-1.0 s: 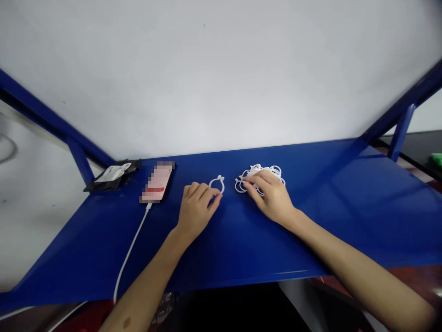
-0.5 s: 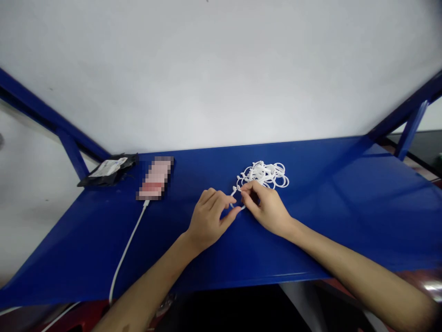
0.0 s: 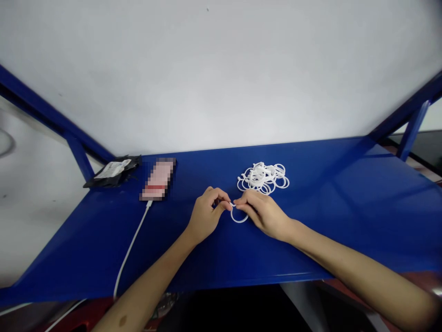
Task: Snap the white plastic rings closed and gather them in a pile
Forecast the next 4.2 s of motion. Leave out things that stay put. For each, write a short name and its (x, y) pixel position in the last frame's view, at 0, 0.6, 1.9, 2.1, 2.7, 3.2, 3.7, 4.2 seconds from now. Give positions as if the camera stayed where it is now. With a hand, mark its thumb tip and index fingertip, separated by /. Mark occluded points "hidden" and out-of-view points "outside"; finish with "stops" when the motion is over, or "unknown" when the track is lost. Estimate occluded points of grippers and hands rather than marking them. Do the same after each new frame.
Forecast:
white plastic snap ring: (239, 213) (267, 168) hidden hidden hidden hidden hidden hidden
left hand: (234, 199)/(229, 206) (226, 193)/(224, 192) (225, 193)/(225, 191) (219, 185)/(221, 180) (215, 173)/(214, 167) (221, 176)/(215, 167) (221, 177)/(215, 167) (235, 185)/(237, 187)
right hand: (240, 205)/(237, 209) (267, 164)/(262, 163) (242, 187)/(243, 162) (236, 203)/(235, 175) (223, 248)/(217, 220) (225, 238)/(218, 220) stops

